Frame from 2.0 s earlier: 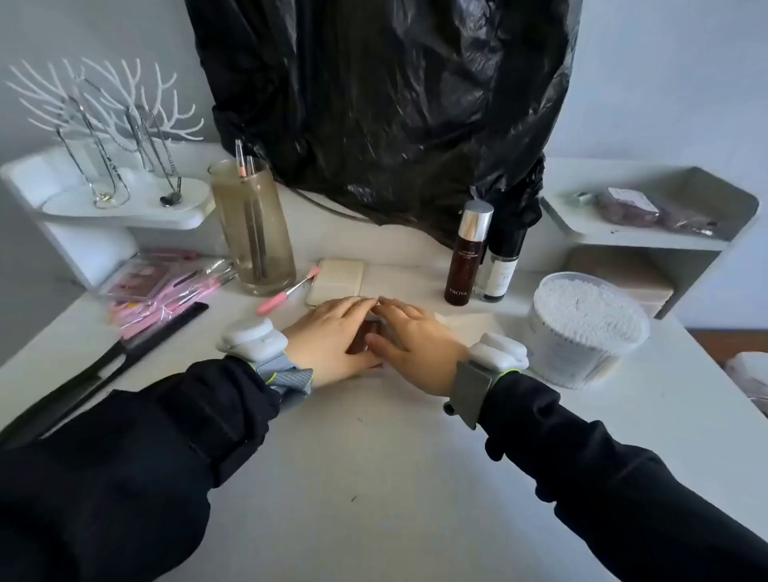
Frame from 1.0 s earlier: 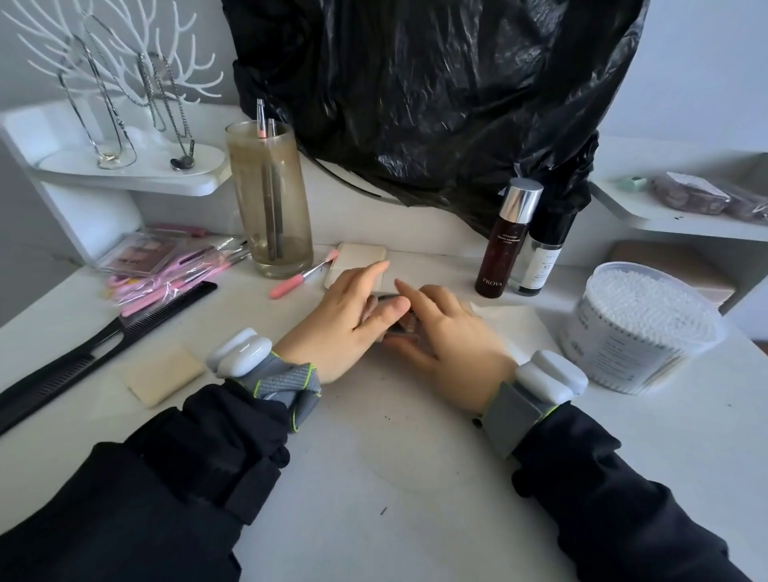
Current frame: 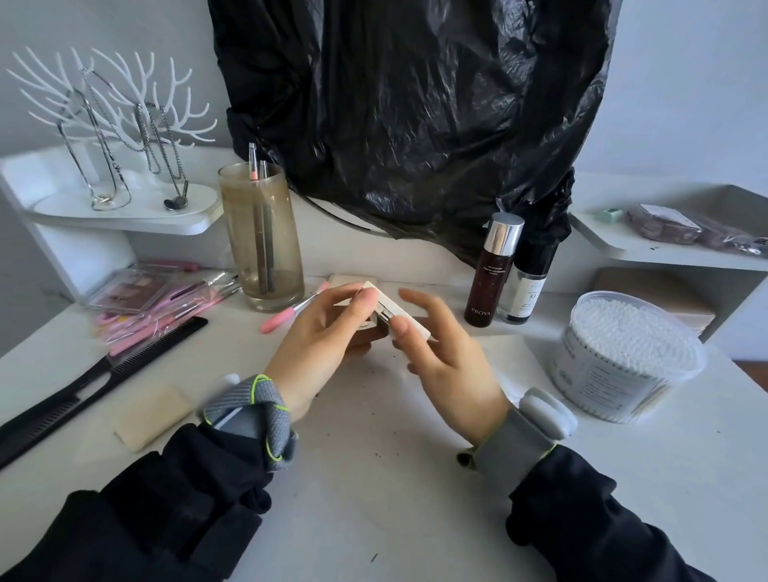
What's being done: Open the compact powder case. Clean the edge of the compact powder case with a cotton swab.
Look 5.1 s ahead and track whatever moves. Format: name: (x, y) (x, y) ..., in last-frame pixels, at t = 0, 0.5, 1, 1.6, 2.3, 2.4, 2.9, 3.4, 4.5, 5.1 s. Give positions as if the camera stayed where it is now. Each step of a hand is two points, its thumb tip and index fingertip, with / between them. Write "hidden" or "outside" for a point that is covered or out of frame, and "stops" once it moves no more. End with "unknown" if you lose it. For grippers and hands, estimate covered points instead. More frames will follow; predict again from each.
square mirrored powder compact: (390, 314) (403, 317) (432, 313) (443, 349) (435, 357) (435, 358) (436, 338) (414, 315) (415, 334) (378, 310)
cotton swab: hidden hidden hidden hidden hidden hidden hidden (425, 365) hidden (411, 354)
left hand: (373, 292)/(378, 297) (405, 331)/(394, 325) (446, 290)/(424, 323) (455, 294)/(433, 304) (456, 301)/(456, 308) (454, 301)/(455, 311) (429, 278)/(445, 277) (349, 272)/(374, 257) (413, 386)/(392, 302) (384, 352)/(345, 297)
right hand: (390, 315)/(390, 288) (410, 294)/(404, 298) (432, 292)/(411, 310) (432, 300)/(420, 307) (443, 312)/(421, 317) (444, 312)/(422, 317) (463, 296)/(428, 288) (469, 295)/(447, 285) (464, 297)/(434, 298) (413, 366)/(424, 370)

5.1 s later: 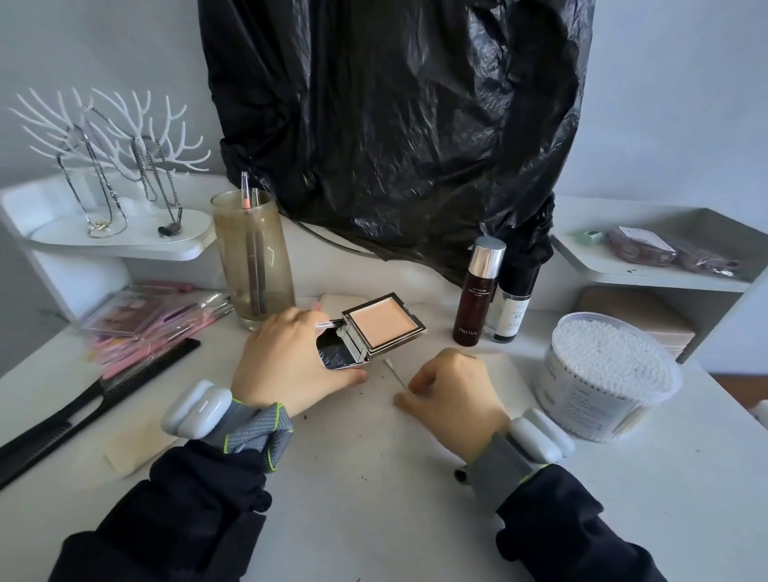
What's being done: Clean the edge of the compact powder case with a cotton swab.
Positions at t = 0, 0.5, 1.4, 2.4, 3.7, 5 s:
square mirrored powder compact: (366, 332) (363, 334) (364, 338) (371, 350) (385, 360) (372, 344)
cotton swab: (397, 376) (404, 355) (425, 354) (395, 367) (436, 346) (437, 336)
left hand: (371, 374)/(334, 319) (368, 374)/(331, 324) (370, 378)/(340, 329) (382, 393)/(347, 342) (384, 403)/(365, 329) (375, 390)/(345, 324)
right hand: (400, 387)/(410, 391) (423, 370)/(426, 373) (433, 367)/(437, 369) (394, 381)/(399, 386) (443, 346)/(448, 353) (454, 338)/(447, 343)

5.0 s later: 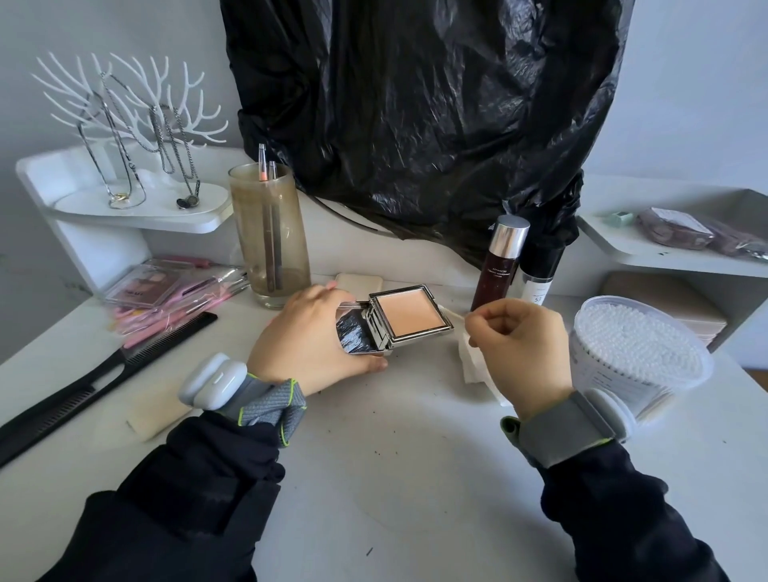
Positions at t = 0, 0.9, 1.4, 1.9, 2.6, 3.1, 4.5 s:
square mirrored powder compact: (388, 322) (403, 339) (401, 343) (393, 337) (402, 334) (396, 329) (410, 343)
cotton swab: (455, 314) (406, 339) (407, 340) (404, 356) (398, 339) (402, 349) (404, 321)
left hand: (390, 367)/(361, 302) (406, 386)/(384, 319) (408, 388)/(383, 324) (388, 366)/(364, 338) (410, 376)/(378, 326) (396, 364)/(369, 317) (425, 385)/(395, 312)
right hand: (472, 317)/(465, 323) (409, 352)/(413, 355) (413, 353)/(417, 357) (413, 364)/(420, 370) (406, 354)/(408, 359) (413, 358)/(417, 362) (416, 320)/(409, 327)

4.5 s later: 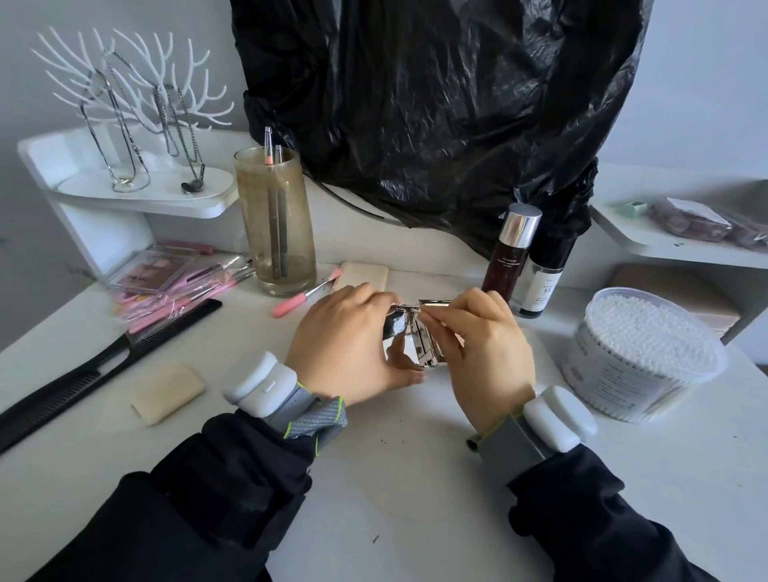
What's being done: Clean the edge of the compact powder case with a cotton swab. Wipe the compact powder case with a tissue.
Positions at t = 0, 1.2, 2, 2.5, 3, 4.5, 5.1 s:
square mirrored powder compact: (418, 332) (391, 299) (417, 301) (433, 304) (431, 310) (431, 293) (425, 300)
cotton swab: (413, 310) hidden hidden (447, 346) stops
white tissue: hidden hidden (463, 343) (532, 291) (394, 310) (384, 301) (535, 291)
left hand: (433, 375)/(402, 301) (398, 335)/(356, 283) (418, 344)/(385, 285) (426, 352)/(404, 283) (407, 337)/(390, 331) (413, 338)/(407, 278) (413, 341)/(396, 270)
right hand: (424, 309)/(417, 316) (467, 337)/(465, 354) (475, 324)/(465, 326) (555, 285)/(536, 305) (405, 324)/(372, 300) (391, 303)/(368, 307) (554, 278)/(510, 268)

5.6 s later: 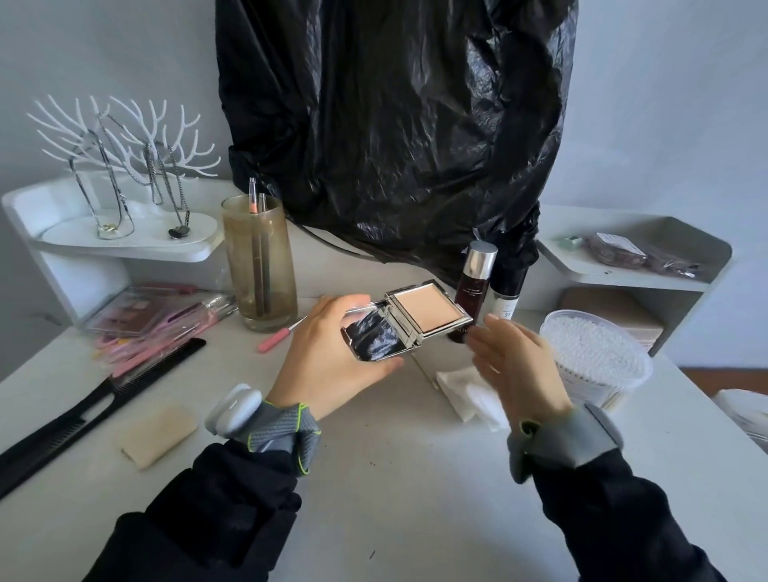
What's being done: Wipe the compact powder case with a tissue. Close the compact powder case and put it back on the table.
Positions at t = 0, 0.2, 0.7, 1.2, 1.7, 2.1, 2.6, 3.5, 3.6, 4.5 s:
square mirrored powder compact: (404, 322) (406, 337) (407, 340) (411, 343) (407, 341) (398, 343) (396, 350) (385, 385) (386, 387) (391, 381)
left hand: (399, 364)/(375, 296) (404, 379)/(381, 304) (390, 374)/(361, 297) (401, 370)/(366, 300) (400, 382)/(384, 293) (418, 385)/(400, 294) (429, 391)/(406, 302) (399, 420)/(405, 338) (400, 421)/(405, 340) (402, 411)/(388, 340)
right hand: (483, 323)/(471, 315) (463, 333)/(450, 334) (459, 346)/(444, 339) (463, 343)/(454, 344) (460, 335)/(446, 329) (426, 328)/(415, 361) (414, 344)/(404, 372) (457, 330)/(433, 330) stops

